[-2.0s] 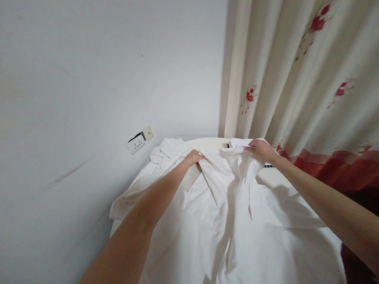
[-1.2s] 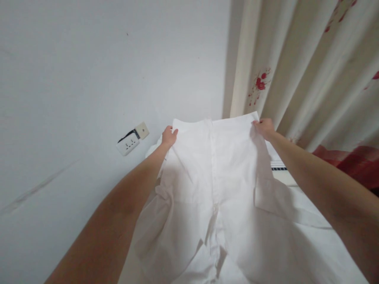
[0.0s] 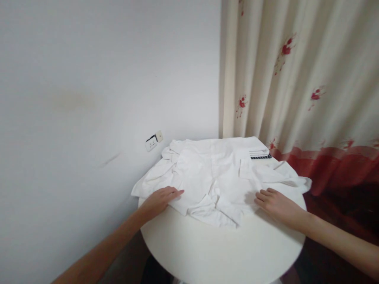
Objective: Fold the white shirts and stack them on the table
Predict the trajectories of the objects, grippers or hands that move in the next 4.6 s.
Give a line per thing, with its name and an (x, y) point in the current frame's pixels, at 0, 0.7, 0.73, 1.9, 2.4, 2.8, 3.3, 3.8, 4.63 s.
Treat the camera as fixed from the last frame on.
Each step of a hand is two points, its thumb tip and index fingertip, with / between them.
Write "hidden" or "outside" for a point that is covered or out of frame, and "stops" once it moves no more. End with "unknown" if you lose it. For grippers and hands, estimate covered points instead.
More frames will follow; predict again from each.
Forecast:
white long-sleeved collared shirt: (214, 177) (216, 180) (216, 180) (217, 184) (216, 184) (219, 193) stops
left hand: (166, 199)/(182, 194) (175, 225)/(194, 217) (178, 227)/(198, 223) (197, 238)/(207, 235) (202, 246)/(214, 232) (210, 219)/(217, 210) (198, 195)/(200, 187) (199, 194)/(201, 186) (200, 194)/(202, 185)
right hand: (263, 204)/(259, 208) (264, 215)/(244, 210) (261, 218)/(242, 215) (252, 238)/(241, 234) (252, 242)/(230, 226) (248, 231)/(227, 218) (260, 178)/(254, 174) (298, 224)/(279, 216) unknown

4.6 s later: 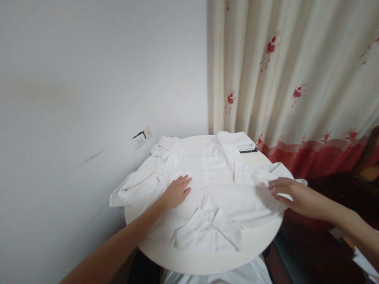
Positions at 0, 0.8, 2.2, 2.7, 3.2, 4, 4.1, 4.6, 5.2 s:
left hand: (189, 188)/(192, 179) (200, 183)/(201, 174) (160, 186)/(160, 176) (158, 211)/(165, 197) (124, 203)/(129, 194) (118, 167)/(120, 164) (132, 159)/(134, 156) (156, 180)/(163, 169) (123, 234)/(133, 219)

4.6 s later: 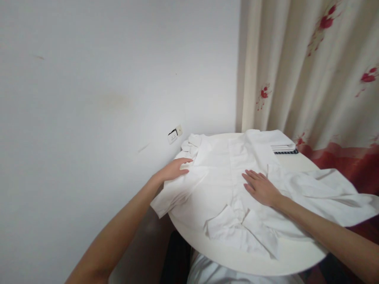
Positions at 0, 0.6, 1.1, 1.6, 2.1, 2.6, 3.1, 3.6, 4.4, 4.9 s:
left hand: (189, 172)/(194, 163) (164, 213)/(171, 202) (187, 156)/(185, 164) (241, 179)/(241, 173) (233, 176)/(238, 173) (219, 167)/(224, 165) (236, 186)/(244, 183) (195, 178)/(202, 178) (194, 171)/(194, 174) (202, 187)/(206, 177)
right hand: (246, 185)/(243, 175) (247, 185)/(244, 175) (247, 184)/(243, 175) (251, 175)/(248, 166) (259, 190)/(250, 178) (277, 164)/(280, 156) (277, 164)/(283, 155) (270, 128)/(275, 118) (246, 112)/(245, 102) (253, 124)/(252, 119)

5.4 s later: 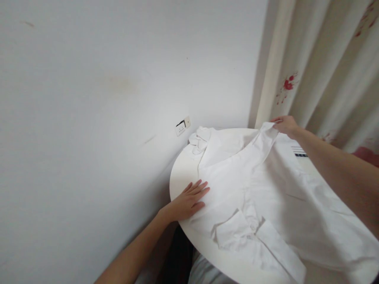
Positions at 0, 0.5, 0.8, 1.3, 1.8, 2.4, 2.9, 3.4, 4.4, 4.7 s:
left hand: (203, 204)/(211, 190) (196, 219)/(199, 221) (192, 217)/(193, 223) (203, 183)/(208, 182) (224, 178)/(227, 170) (204, 165)/(207, 166) (204, 167)/(205, 168) (201, 165)/(203, 166) (214, 179)/(215, 167) (209, 203)/(215, 189)
right hand: (273, 127)/(271, 123) (273, 130)/(272, 126) (279, 135)/(276, 132) (268, 137)/(265, 133) (247, 158)/(248, 151) (249, 157)/(248, 150) (257, 150)/(255, 144) (265, 150)/(267, 144) (241, 163)/(241, 154) (242, 163)/(242, 154)

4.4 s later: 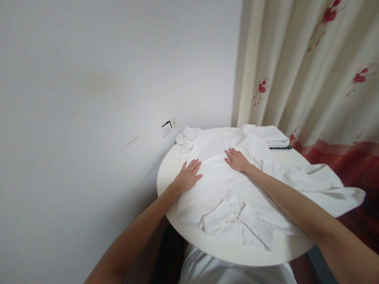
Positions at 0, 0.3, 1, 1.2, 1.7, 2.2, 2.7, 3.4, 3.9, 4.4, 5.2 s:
left hand: (201, 175)/(202, 164) (196, 198)/(202, 184) (216, 168)/(218, 156) (222, 169)/(222, 159) (216, 167)/(218, 159) (193, 165)/(191, 167) (187, 170)/(185, 170) (222, 173)/(223, 164) (223, 173)/(224, 164) (197, 176)/(199, 167) (180, 210)/(189, 194)
right hand: (226, 159)/(226, 151) (226, 159)/(226, 151) (227, 159)/(226, 150) (225, 160)/(222, 153) (245, 140)/(244, 134) (253, 135)/(253, 137) (252, 132)/(251, 132) (227, 156)/(226, 148) (232, 152)/(231, 142) (225, 158)/(227, 151) (231, 155)/(231, 150)

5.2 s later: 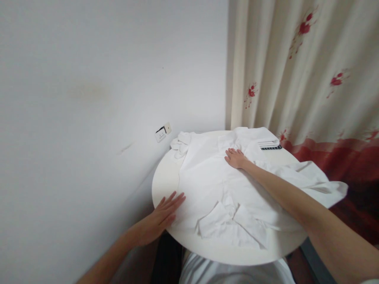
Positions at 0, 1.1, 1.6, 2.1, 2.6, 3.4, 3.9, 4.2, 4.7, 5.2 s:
left hand: (176, 215)/(185, 198) (223, 172)/(223, 164) unknown
right hand: (226, 157)/(226, 152) (226, 161)/(224, 154) (239, 166)/(236, 159) (272, 185)/(271, 180) (268, 182)/(272, 182) (226, 167)/(228, 169) (245, 161)/(244, 164) (272, 149)/(270, 153) (261, 159)/(259, 161) (261, 159)/(262, 164)

